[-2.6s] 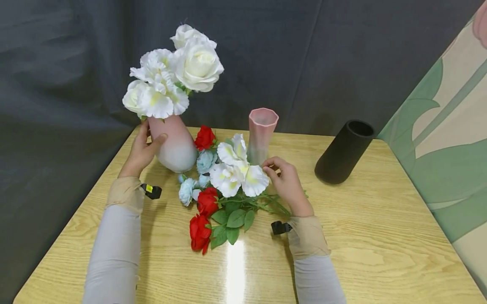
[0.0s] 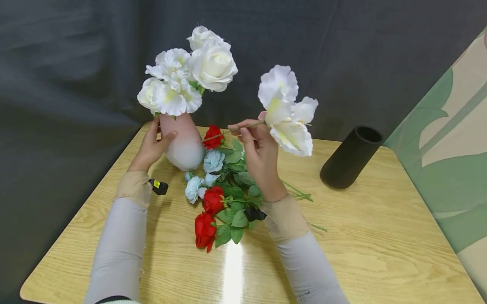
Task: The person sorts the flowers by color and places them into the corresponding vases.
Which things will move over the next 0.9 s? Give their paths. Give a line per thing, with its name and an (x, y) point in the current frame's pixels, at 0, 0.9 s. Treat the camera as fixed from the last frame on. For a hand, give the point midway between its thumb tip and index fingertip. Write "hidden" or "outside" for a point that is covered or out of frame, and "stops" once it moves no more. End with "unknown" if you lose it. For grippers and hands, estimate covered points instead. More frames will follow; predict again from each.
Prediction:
white iris flower: (285, 114) (238, 84)
right hand: (243, 128) (205, 103)

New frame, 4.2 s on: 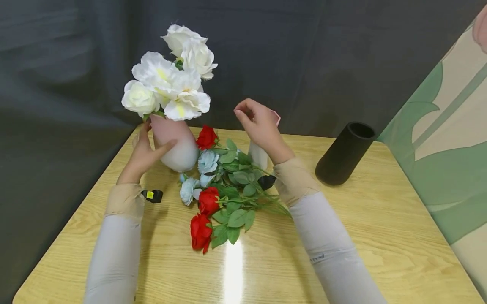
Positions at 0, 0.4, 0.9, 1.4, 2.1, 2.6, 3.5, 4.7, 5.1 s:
red rose: (208, 201) (208, 201) (208, 201) (208, 201) (208, 201) (208, 201) (225, 200) (249, 171) (263, 161)
left hand: (165, 129) (176, 151) (221, 146) (243, 123) (266, 123) (268, 129) stops
right hand: (240, 112) (270, 123) (293, 148) (285, 164) (263, 190) (257, 198) (274, 194) (295, 168) (297, 156)

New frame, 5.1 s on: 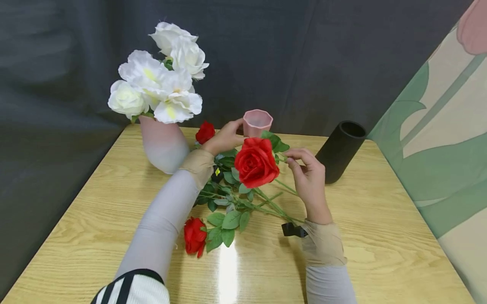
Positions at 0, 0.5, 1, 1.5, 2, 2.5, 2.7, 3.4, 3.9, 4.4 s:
red rose: (256, 162) (262, 141) (250, 119) (266, 118) (271, 123) (271, 117) (271, 115) (257, 92) (243, 103) (243, 103)
right hand: (290, 156) (292, 137) (285, 112) (283, 109) (288, 111) unknown

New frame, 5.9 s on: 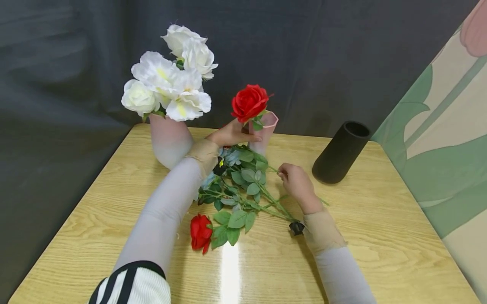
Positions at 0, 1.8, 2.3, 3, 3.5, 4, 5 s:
red rose: hidden (262, 146) (295, 133) (363, 106) (391, 105) (392, 75) (301, 77)
right hand: (284, 174) (304, 166) unknown

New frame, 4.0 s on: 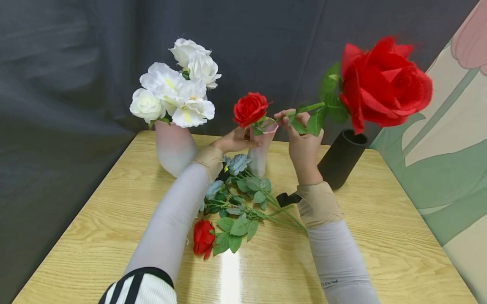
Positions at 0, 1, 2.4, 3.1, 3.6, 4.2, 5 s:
red rose: (384, 84) (300, 86) (307, 90) stops
right hand: (286, 115) (277, 124) (294, 158) (277, 216) (275, 222) (270, 219) (271, 223)

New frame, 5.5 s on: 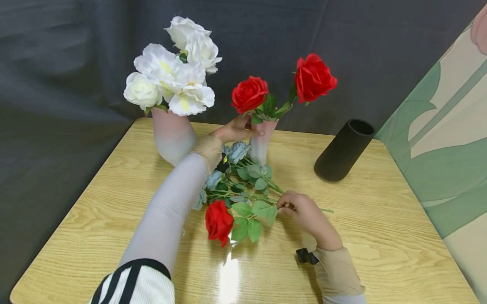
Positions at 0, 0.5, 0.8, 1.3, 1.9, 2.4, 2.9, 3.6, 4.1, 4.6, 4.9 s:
red rose: (219, 221) (228, 200) (239, 178) (259, 165) (295, 110) (324, 68) (353, 11) (327, 37) (298, 78) (293, 87) (293, 87)
right hand: (282, 210) (285, 205) (288, 199) (289, 184) (291, 145) (296, 114) (294, 97) (293, 99) (278, 110) (283, 127) (284, 147)

